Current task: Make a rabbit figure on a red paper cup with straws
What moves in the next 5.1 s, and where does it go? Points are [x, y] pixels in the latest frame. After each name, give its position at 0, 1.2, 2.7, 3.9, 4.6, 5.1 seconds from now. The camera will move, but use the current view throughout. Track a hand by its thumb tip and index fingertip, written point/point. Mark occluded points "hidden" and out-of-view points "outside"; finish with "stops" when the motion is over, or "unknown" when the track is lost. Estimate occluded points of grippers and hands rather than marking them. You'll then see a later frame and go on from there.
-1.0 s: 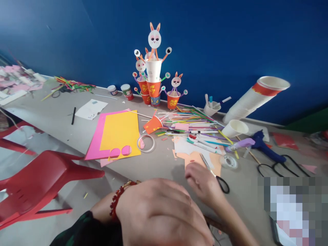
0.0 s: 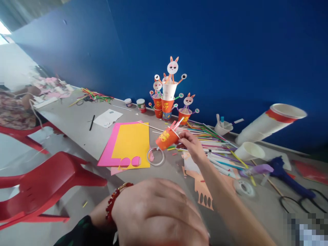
red paper cup with straws: [167, 139] [202, 162] [201, 160] [187, 161] [182, 159] [199, 177]
right hand: [179, 140]/[180, 140] [215, 166]/[211, 167] [213, 166]/[207, 168] [218, 179]/[209, 169] [210, 186]/[205, 184] [199, 185]/[201, 174]

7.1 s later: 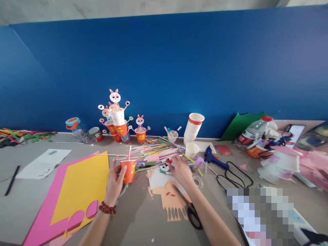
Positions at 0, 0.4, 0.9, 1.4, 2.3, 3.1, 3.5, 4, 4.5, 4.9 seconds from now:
white paper rabbit face cutout: [165, 166] [165, 166] [165, 169] [164, 179] [165, 187] [159, 193] [165, 199] [160, 198] [166, 221] [174, 222]
purple glue stick: [198, 163] [198, 163] [198, 163] hidden hidden [195, 167] [183, 188] [178, 196] [176, 205] [182, 195]
purple glue stick cap: hidden hidden hidden hidden hidden [194, 159] [178, 182] [175, 189] [167, 201] [169, 204]
right hand: [171, 164]/[171, 163] [167, 168]/[169, 164] [168, 166]/[168, 167] [169, 175]/[171, 177] [168, 190]/[168, 193] [191, 168]/[190, 166] [183, 192]/[179, 184] [171, 201]/[169, 195] [174, 206]/[174, 201] [180, 195]/[179, 192]

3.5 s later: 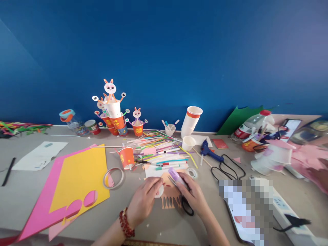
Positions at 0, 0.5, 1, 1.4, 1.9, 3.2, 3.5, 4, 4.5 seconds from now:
white paper rabbit face cutout: [159, 190] [154, 189] [160, 209] [167, 210] [156, 211] [160, 193] [163, 193] [161, 186] [160, 181]
purple glue stick: [178, 180] [172, 186] [171, 195] [176, 186] [218, 172] [178, 195] [186, 205] [187, 217] [176, 194]
purple glue stick cap: [173, 174] [169, 180] [160, 192] [162, 194] [157, 201] [100, 208] stops
left hand: [153, 193]/[165, 180] [155, 191]/[163, 180] [157, 206]/[162, 204] [166, 211]/[167, 208] [158, 210]/[159, 222] [156, 192]/[157, 189] [156, 198]/[161, 197] [157, 192]/[159, 192] [162, 180]/[160, 182]
right hand: [178, 183]/[174, 175] [166, 191]/[165, 186] [168, 196]/[169, 191] [175, 186]/[174, 183] [210, 168]/[209, 174] [169, 195]/[170, 183] [176, 201]/[176, 187] [177, 211]/[178, 200] [170, 191]/[170, 183]

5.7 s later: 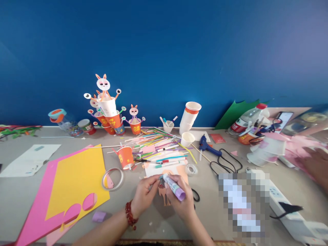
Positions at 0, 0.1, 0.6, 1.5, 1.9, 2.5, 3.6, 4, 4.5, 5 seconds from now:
white paper rabbit face cutout: [161, 182] [161, 181] [161, 179] [161, 177] [163, 176] [161, 176] stops
purple glue stick: [174, 188] [174, 187] [172, 187] [170, 186] [173, 183] [172, 182] [172, 185] [173, 184] [166, 186] [169, 184]
right hand: [168, 185]/[168, 178] [167, 185]/[167, 178] [166, 184]/[166, 178] [165, 182]/[164, 178] [166, 182]/[165, 180] [166, 181]/[165, 179] [165, 182]/[165, 176] [165, 181]/[166, 176] [163, 182]/[163, 177] [163, 181]/[163, 177]

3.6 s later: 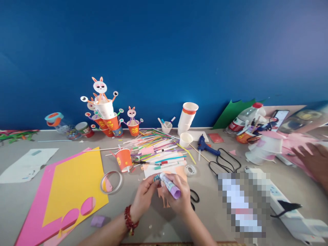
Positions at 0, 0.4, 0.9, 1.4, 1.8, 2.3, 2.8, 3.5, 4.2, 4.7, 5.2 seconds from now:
white paper rabbit face cutout: [158, 179] [159, 179] [156, 178] [157, 179] [153, 171] [105, 202] [124, 173] [155, 165] [148, 161] [157, 171] [155, 172]
purple glue stick: [171, 186] [172, 185] [164, 187] [168, 185] [187, 178] [171, 187] [174, 193] [171, 197] [169, 207] [169, 203] [206, 168]
purple glue stick cap: [98, 221] [98, 221] [98, 221] [98, 221] [98, 221] [111, 207] [124, 193] [153, 184] [153, 188] [156, 193] [203, 157]
left hand: [160, 180]/[164, 176] [160, 179]/[164, 175] [159, 180]/[163, 175] [159, 181]/[165, 175] [153, 172]/[155, 162] [103, 205]/[103, 188] [123, 176]/[123, 170] [157, 166]/[152, 174] [149, 159]/[149, 159] [158, 169]/[153, 158] [151, 171]/[144, 154]
right hand: [164, 183]/[163, 178] [164, 182]/[164, 177] [161, 184]/[161, 178] [161, 182]/[161, 178] [179, 174]/[180, 171] [167, 187]/[166, 181] [169, 193]/[169, 188] [164, 198]/[165, 189] [163, 205]/[164, 197] [160, 203]/[160, 194] [208, 175]/[203, 167]

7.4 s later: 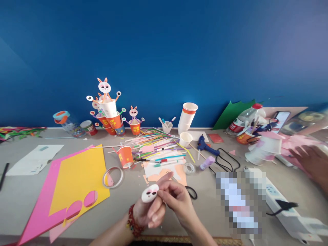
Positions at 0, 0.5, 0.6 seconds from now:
white paper rabbit face cutout: [150, 193] [169, 180] [166, 180]
left hand: [155, 188]/[169, 190] [146, 175]/[146, 183] [152, 179]/[154, 177]
right hand: [160, 190]/[160, 194] [176, 179]/[178, 185] [173, 179]/[175, 186]

